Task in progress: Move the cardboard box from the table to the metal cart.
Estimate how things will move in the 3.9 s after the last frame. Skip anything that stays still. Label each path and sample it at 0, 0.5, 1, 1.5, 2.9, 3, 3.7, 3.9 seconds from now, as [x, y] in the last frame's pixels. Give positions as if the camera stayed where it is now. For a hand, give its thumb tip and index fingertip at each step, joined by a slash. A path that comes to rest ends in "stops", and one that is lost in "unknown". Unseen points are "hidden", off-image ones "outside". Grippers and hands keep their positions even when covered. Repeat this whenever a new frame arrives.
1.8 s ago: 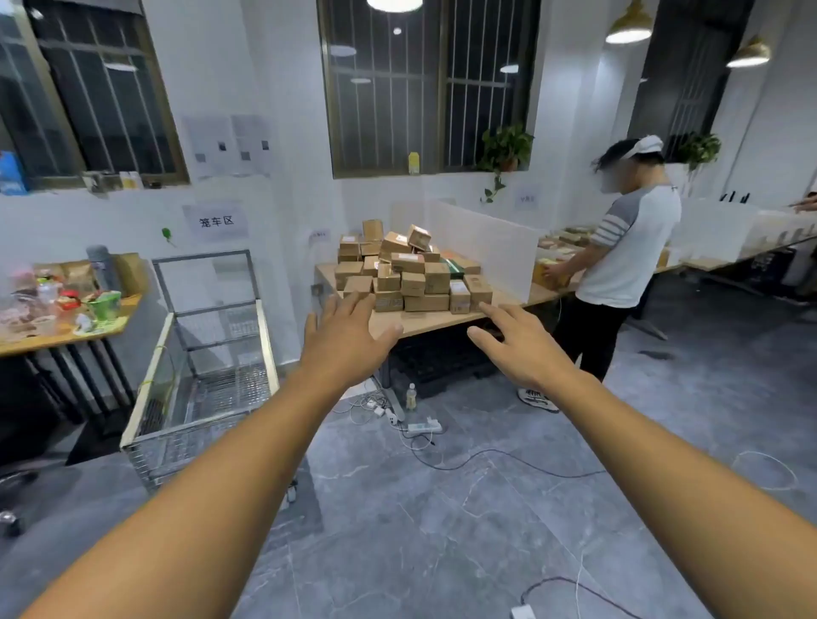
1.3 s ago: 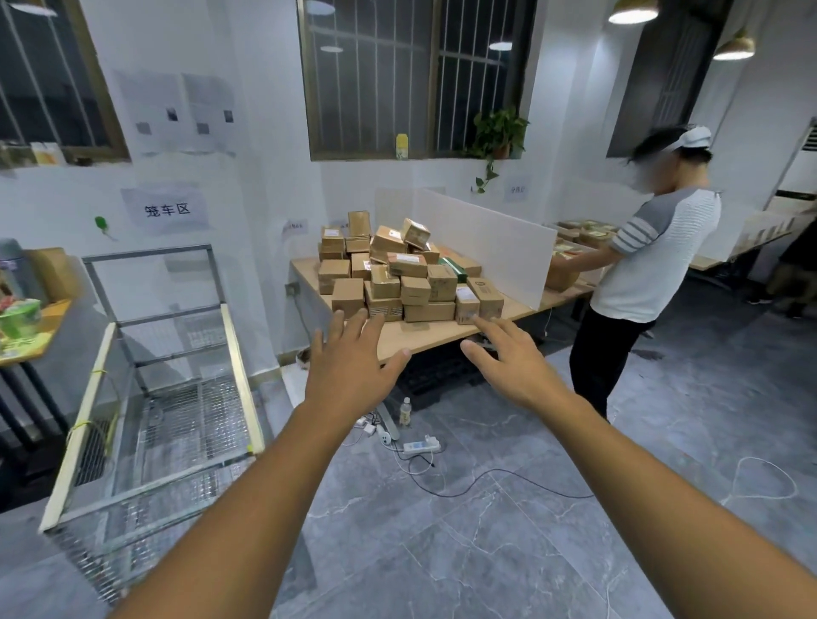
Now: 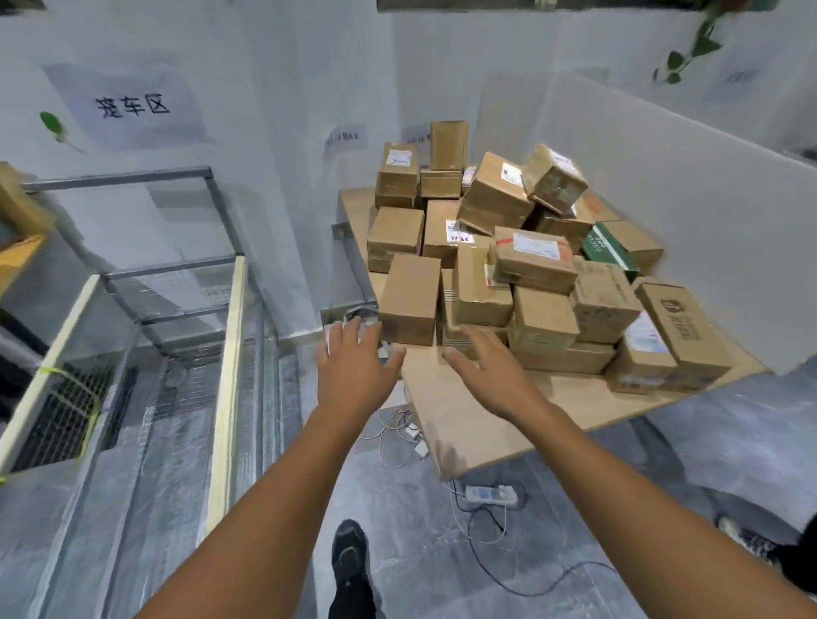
plain brown cardboard box: [410, 296] [403, 275] [381, 274] [216, 304] [26, 585] [31, 601] outside outside
left hand: [398, 345]/[378, 323] [394, 299]/[388, 287] [368, 308]/[367, 295] [230, 354]/[193, 360] outside outside [30, 609]/outside [27, 611]/outside
right hand: [447, 346]/[461, 322] [405, 297]/[427, 289] [390, 293]/[413, 289] [252, 331]/[256, 315] [115, 582]/[85, 574] [110, 598]/[94, 584] outside/[109, 604] outside/[84, 598]

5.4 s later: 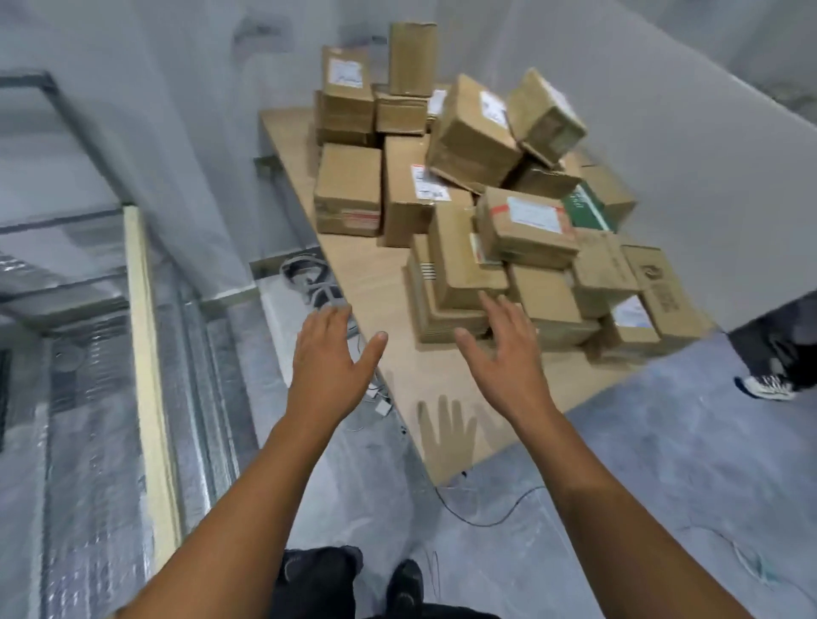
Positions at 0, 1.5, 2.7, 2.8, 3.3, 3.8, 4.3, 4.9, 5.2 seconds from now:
clear-taped box with red and white label: [463, 255] [464, 254] [104, 418] [38, 468] outside [58, 595] [57, 611] [64, 604] [64, 604]
left hand: [378, 332]/[345, 306] [460, 283]/[452, 258] [118, 453]/[88, 463] [56, 503]/[15, 514] outside [68, 614]/outside [80, 615]/outside [12, 601]/outside [20, 572]/outside
right hand: [461, 327]/[482, 290] [488, 284]/[494, 287] [152, 421]/[140, 377] [85, 463]/[71, 417] outside [67, 581]/[55, 568] [67, 593]/[56, 579] [40, 542]/[42, 515] [75, 486]/[91, 444]

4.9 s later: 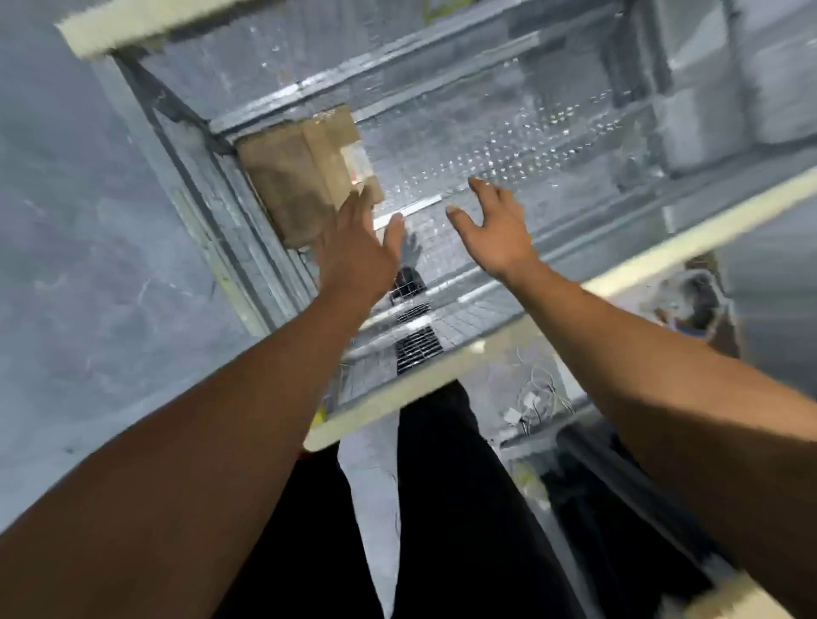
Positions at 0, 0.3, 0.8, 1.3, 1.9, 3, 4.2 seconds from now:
cardboard box with striped tape: outside outside outside outside outside outside [501, 121]
left hand: [396, 211]/[367, 186] [504, 348]/[474, 278] outside outside outside outside [520, 160]/[448, 117]
right hand: [450, 204]/[472, 178] [613, 369]/[655, 338] outside outside outside outside [570, 117]/[581, 76]

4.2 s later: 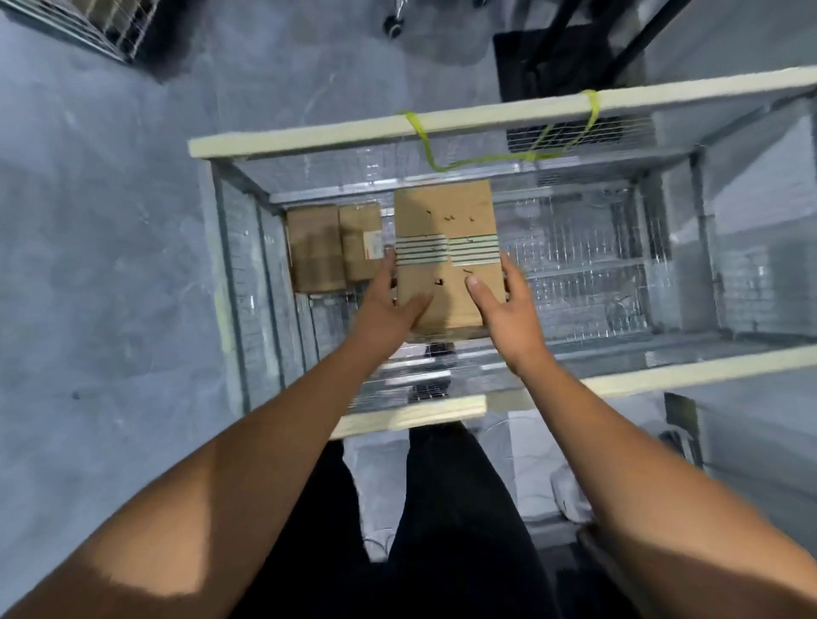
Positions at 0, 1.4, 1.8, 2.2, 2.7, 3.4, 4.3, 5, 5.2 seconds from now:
cardboard box with striped tape: [447, 258] [409, 232] stops
left hand: [429, 292]/[394, 248] [420, 295]/[401, 262] [432, 418]/[431, 357] outside outside outside outside outside outside
right hand: [468, 274]/[497, 247] [477, 278]/[491, 257] [527, 471]/[575, 443] outside outside outside outside outside outside

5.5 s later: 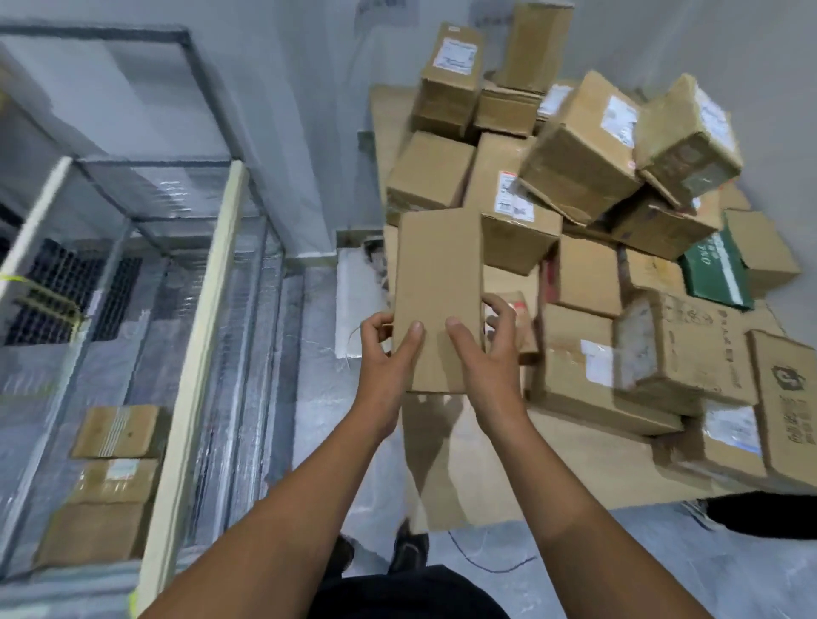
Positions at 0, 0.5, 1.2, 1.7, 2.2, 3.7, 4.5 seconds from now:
long plain cardboard box: [439, 299] [100, 324] [76, 344] [148, 376] [145, 388] hidden hidden
cardboard box labeled 7022: [451, 71] [451, 71] [451, 71] [451, 71] [451, 71] [451, 71] [453, 44]
left hand: [419, 324]/[402, 313] [79, 348]/[71, 345] [61, 362]/[55, 373] [132, 393]/[109, 405] [144, 398]/[113, 411] [385, 103]/[374, 98] [439, 59]/[443, 53]
right hand: [451, 320]/[476, 294] [103, 331]/[119, 283] [74, 332]/[72, 318] [153, 368]/[144, 357] [143, 380]/[137, 362] [434, 115]/[465, 113] [456, 49]/[475, 63]

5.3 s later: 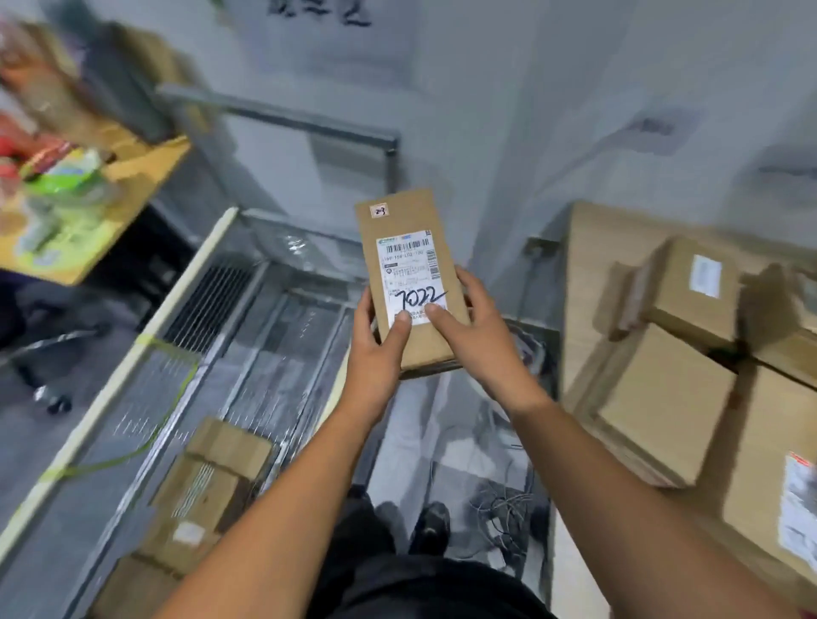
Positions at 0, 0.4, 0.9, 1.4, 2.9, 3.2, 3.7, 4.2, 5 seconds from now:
cardboard box labeled 7022: [411, 279] [182, 390] [214, 406] [245, 406] stops
small box with barcode sticker: [689, 288] [689, 288] [689, 288] [689, 288] [689, 288] [689, 288] [690, 276] [520, 211] [220, 319]
left hand: [409, 313]/[382, 284] [205, 409]/[180, 401] [223, 425]/[200, 429] [263, 414]/[242, 413] [567, 315]/[545, 295] [685, 301]/[651, 275] [668, 285]/[658, 269] [538, 219]/[493, 227] [202, 333]/[183, 334]
right hand: [426, 306]/[445, 266] [211, 391]/[232, 341] [235, 405]/[238, 383] [262, 408]/[259, 390] [637, 332]/[670, 318] [749, 328]/[788, 324] [707, 290]/[742, 297] [562, 218]/[549, 213] [226, 308]/[223, 286]

